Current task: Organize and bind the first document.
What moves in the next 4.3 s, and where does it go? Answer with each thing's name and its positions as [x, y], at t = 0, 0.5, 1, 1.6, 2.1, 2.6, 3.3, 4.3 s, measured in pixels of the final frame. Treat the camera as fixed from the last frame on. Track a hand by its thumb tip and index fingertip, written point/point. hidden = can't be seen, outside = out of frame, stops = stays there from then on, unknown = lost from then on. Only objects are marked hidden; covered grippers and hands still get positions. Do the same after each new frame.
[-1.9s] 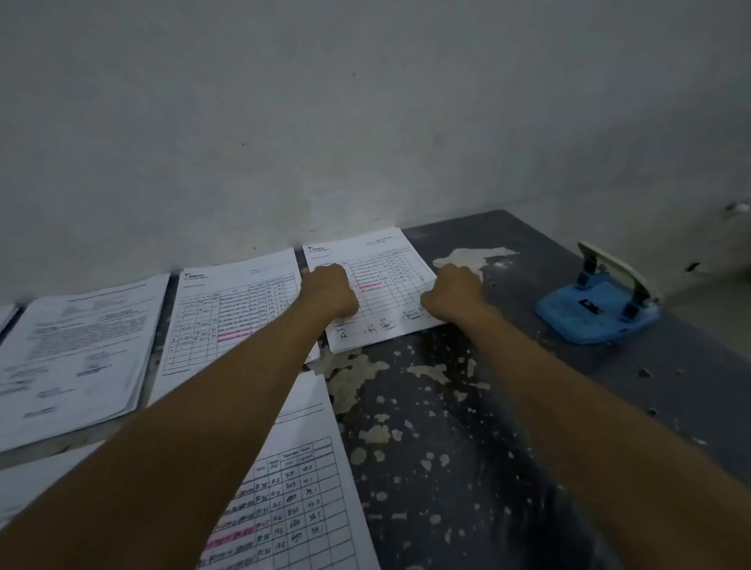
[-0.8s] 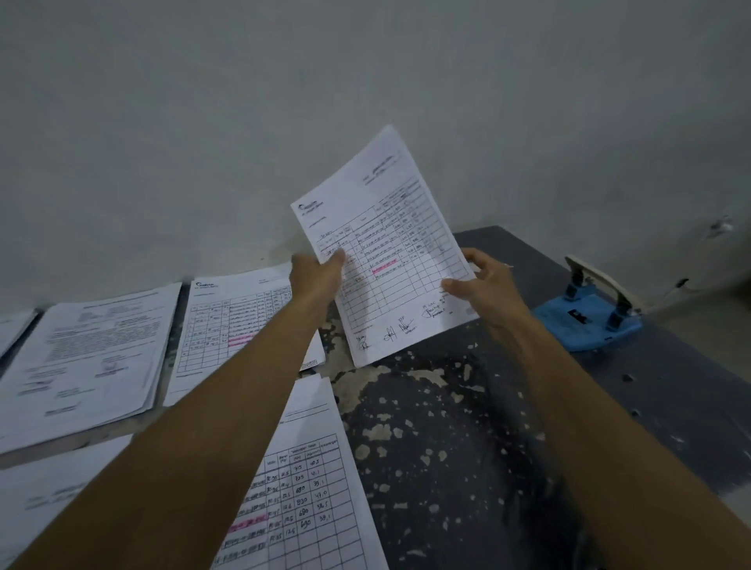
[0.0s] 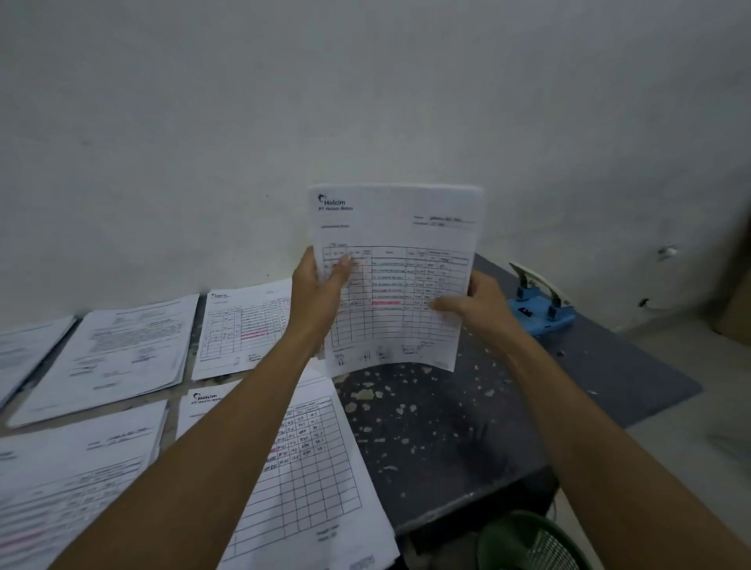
paper stack with signed table form: [393, 276] [401, 284] [404, 286] [405, 286] [401, 294] [402, 292] [411, 284] [434, 309]
left hand: [346, 251]/[341, 247] [355, 261]/[350, 253] [358, 259]/[346, 253] [362, 251]/[349, 240] [350, 232]/[343, 223] [353, 240]/[346, 231] [364, 255]/[358, 250] [393, 276]/[391, 267]
right hand: [431, 304]/[433, 282] [446, 283]/[449, 267] [444, 299]/[457, 276] [447, 271]/[461, 250] [429, 236]/[435, 161] [451, 228]/[479, 167] [450, 287]/[451, 269] [492, 254]/[495, 252]

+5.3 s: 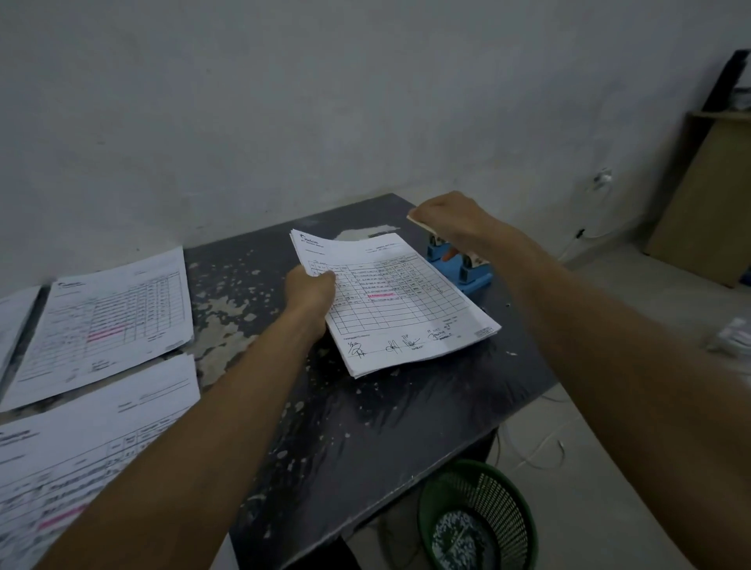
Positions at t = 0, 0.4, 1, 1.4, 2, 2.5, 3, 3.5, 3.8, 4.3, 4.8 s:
paper stack with signed table form: [385, 296] [386, 295] [398, 294] [403, 300] [403, 301] [401, 303] [400, 304] [398, 304] [404, 304] [400, 299] [333, 300]
blue hole punch: [461, 264] [458, 268] [461, 266] [459, 265] [454, 267] [457, 282] [479, 261] [476, 261] [461, 281] [459, 278] [437, 272]
left hand: [329, 276]/[331, 265] [327, 273]/[334, 260] [340, 278]/[345, 264] [345, 290]/[350, 276] [344, 288]/[347, 275] [344, 291]/[347, 277] [343, 293]/[354, 278] [341, 292]/[351, 276] [341, 292]/[351, 278] [338, 291]/[340, 278] [271, 276]/[269, 267]
right hand: [409, 212]/[415, 220] [407, 213]/[408, 222] [414, 211]/[413, 235] [412, 211]/[411, 237] [412, 222]/[414, 243] [400, 231]/[401, 242] [405, 247]/[408, 242] [400, 257]/[406, 243] [387, 233]/[401, 229] [412, 217]/[423, 239] [382, 215]/[383, 189]

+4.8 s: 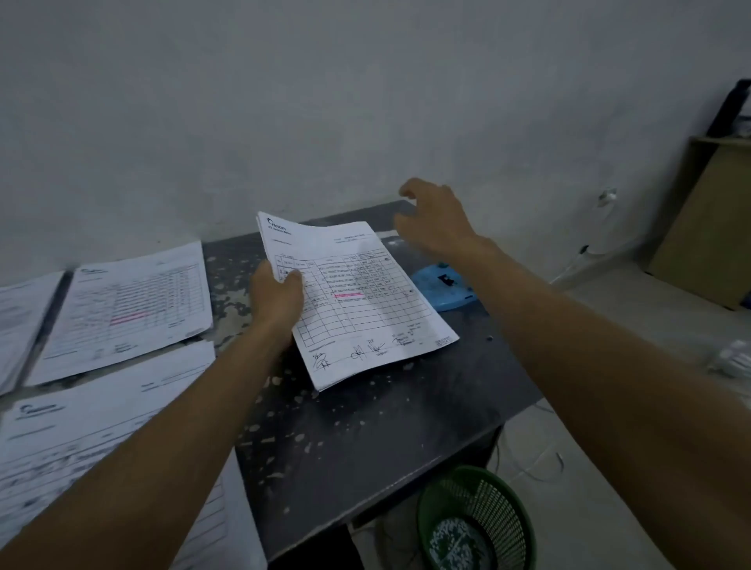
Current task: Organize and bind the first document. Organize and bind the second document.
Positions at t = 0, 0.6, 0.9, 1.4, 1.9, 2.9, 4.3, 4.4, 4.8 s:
paper stack with signed table form: [352, 295] [266, 259] [267, 258] [256, 249] [242, 251] outside stops
paper stack with pink-highlighted table form: [117, 458] [117, 458] [117, 458] [117, 458] [117, 458] [100, 518] [61, 485] [37, 462] outside
left hand: [292, 270]/[289, 262] [232, 247]/[227, 239] [243, 254]/[254, 248] [235, 252]/[231, 249] [224, 239]/[209, 229] [16, 432]/[14, 416] [9, 408]/outside outside outside
right hand: [401, 216]/[402, 192] [343, 261]/[344, 264] [343, 262]/[338, 264] [331, 252]/[332, 252] [311, 247]/[310, 251] [183, 375]/[203, 366] [148, 372]/[166, 332] [144, 352]/[159, 312] [94, 239]/[101, 182]

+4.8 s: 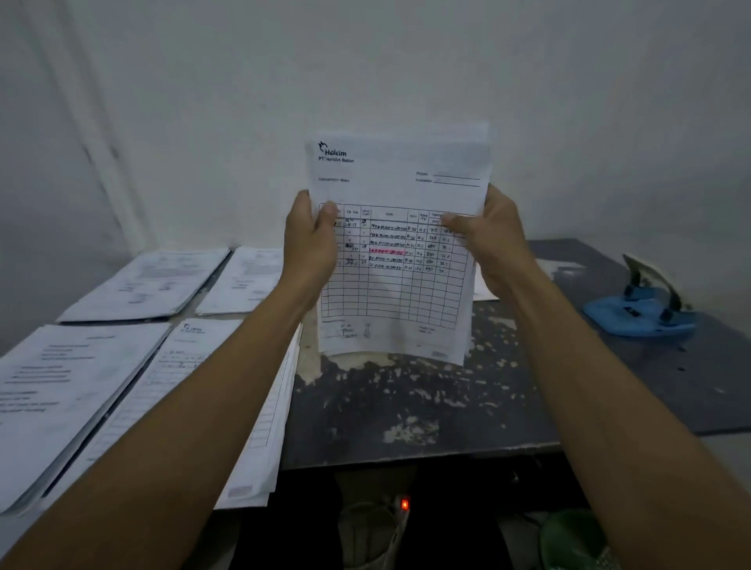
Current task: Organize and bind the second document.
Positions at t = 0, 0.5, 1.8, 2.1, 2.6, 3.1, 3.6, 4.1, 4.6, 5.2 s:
paper stack with pink-highlighted table form: [397, 249] [390, 255] [388, 264] [388, 252] [385, 259] [416, 250] [442, 261] [480, 263] [549, 292] [558, 317]
left hand: [328, 202]/[333, 208] [329, 213]/[328, 222] [323, 219]/[332, 228] [327, 212]/[333, 222] [326, 227]/[332, 237] [361, 213]/[375, 220] [394, 229]/[403, 244] [434, 216]/[441, 238] [503, 249]/[509, 249] [518, 284]/[515, 280]
right hand: [441, 220]/[450, 189] [441, 242]/[442, 225] [444, 246]/[442, 237] [443, 244]/[441, 240] [438, 249]/[436, 247] [476, 231]/[467, 223] [499, 253]/[493, 240] [560, 226]/[563, 224] [641, 245]/[627, 250] [644, 254]/[624, 264]

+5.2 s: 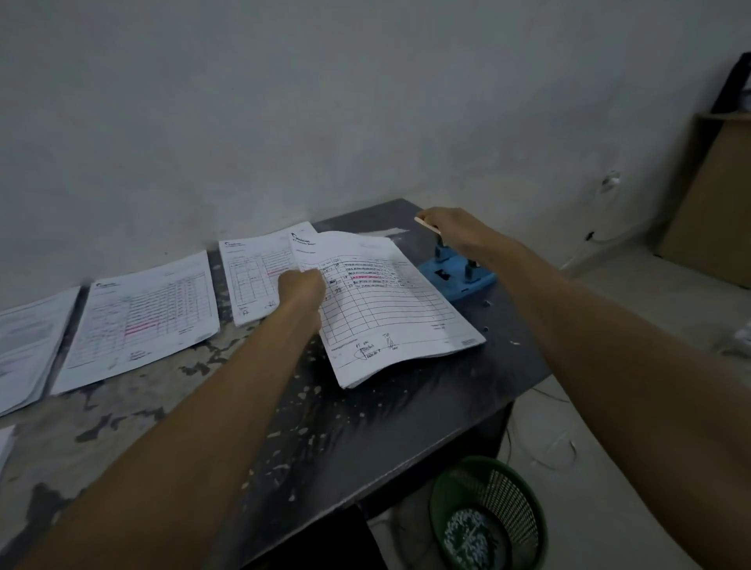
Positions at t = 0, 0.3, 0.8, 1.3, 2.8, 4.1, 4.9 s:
paper stack with pink-highlighted table form: [380, 299] [399, 298] [419, 294] [419, 301] [407, 305] [401, 312] [216, 409]
blue hole punch: [459, 269] [462, 266] [464, 260] [464, 261] [477, 260] [457, 271] [446, 272]
left hand: [318, 281]/[318, 275] [336, 288]/[341, 277] [355, 287]/[354, 279] [354, 295]/[349, 287] [350, 285]/[351, 285] [332, 289]/[336, 297] [133, 356]/[151, 370]
right hand: [432, 215]/[420, 228] [425, 214]/[419, 230] [423, 215]/[420, 234] [416, 218]/[427, 244] [409, 264]/[414, 254] [411, 218]/[418, 226] [292, 333]/[297, 344]

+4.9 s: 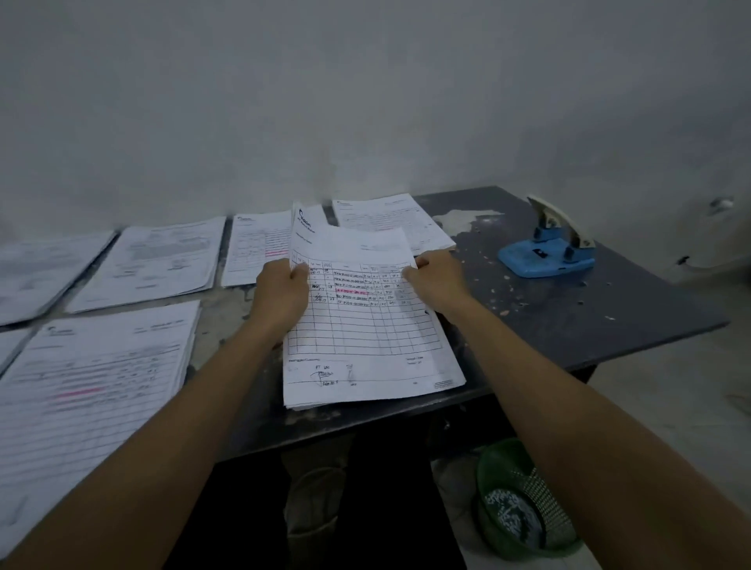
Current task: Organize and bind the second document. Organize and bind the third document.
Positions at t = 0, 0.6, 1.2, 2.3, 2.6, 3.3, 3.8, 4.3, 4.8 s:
paper stack with pink-highlighted table form: [363, 308] [284, 359] [284, 363] [276, 333] stops
paper stack with two pink-highlighted rows: [261, 246] [261, 246] [261, 246] [284, 244] [283, 245] [280, 231] [268, 181] [270, 171] [270, 167]
left hand: [301, 260]/[307, 276] [224, 318]/[216, 331] [236, 305]/[212, 305] [263, 258]/[246, 248] [267, 259]/[239, 246] [269, 254]/[237, 243] [213, 165]/[216, 181] [213, 161]/[218, 179] [207, 142]/[214, 155]
right hand: [410, 273]/[415, 281] [343, 307]/[350, 323] [341, 294]/[353, 302] [311, 250]/[325, 233] [309, 256]/[319, 245] [301, 228]/[303, 214] [299, 199]/[308, 182] [302, 182]/[309, 170] [301, 165]/[307, 154]

